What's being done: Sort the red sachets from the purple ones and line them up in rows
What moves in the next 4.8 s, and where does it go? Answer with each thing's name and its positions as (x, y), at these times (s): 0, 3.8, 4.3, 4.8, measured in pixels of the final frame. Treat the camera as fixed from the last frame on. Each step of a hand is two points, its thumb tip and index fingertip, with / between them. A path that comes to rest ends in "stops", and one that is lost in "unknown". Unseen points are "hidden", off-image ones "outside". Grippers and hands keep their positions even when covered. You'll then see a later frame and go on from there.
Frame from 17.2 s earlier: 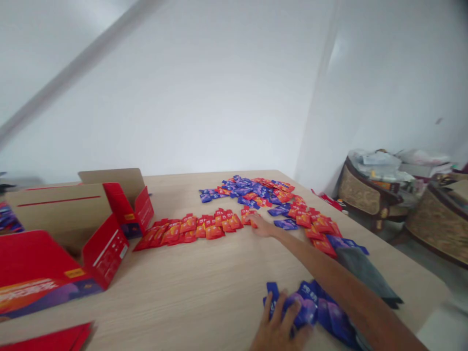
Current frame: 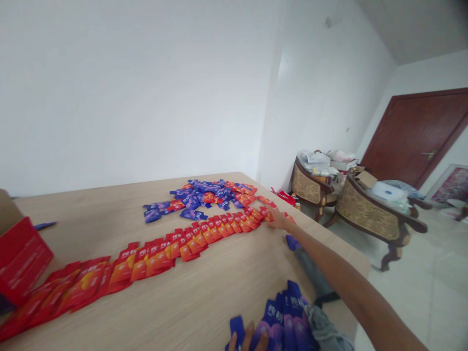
red sachet: hidden (117, 335) outside outside
right hand: (266, 223)/(264, 209) (102, 337)/(119, 316) outside (113, 340)/(119, 309)

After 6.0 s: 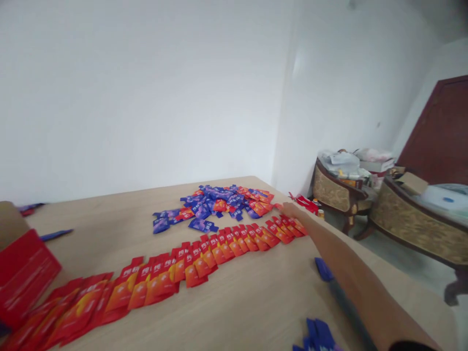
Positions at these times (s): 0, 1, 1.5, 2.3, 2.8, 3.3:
small bunch of red sachets: (259, 198) (258, 195) (227, 230) outside outside outside
right hand: (280, 210)/(281, 205) (262, 203)/(265, 201) unknown

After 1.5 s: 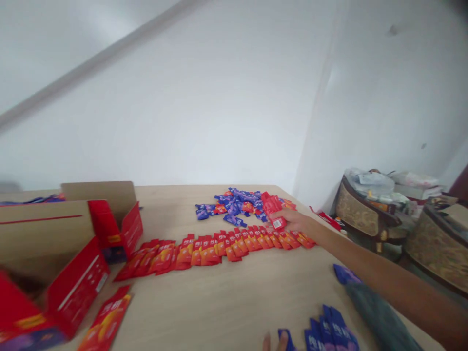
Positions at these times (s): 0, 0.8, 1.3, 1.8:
small bunch of red sachets: (256, 225) (150, 319) (158, 325) (163, 321)

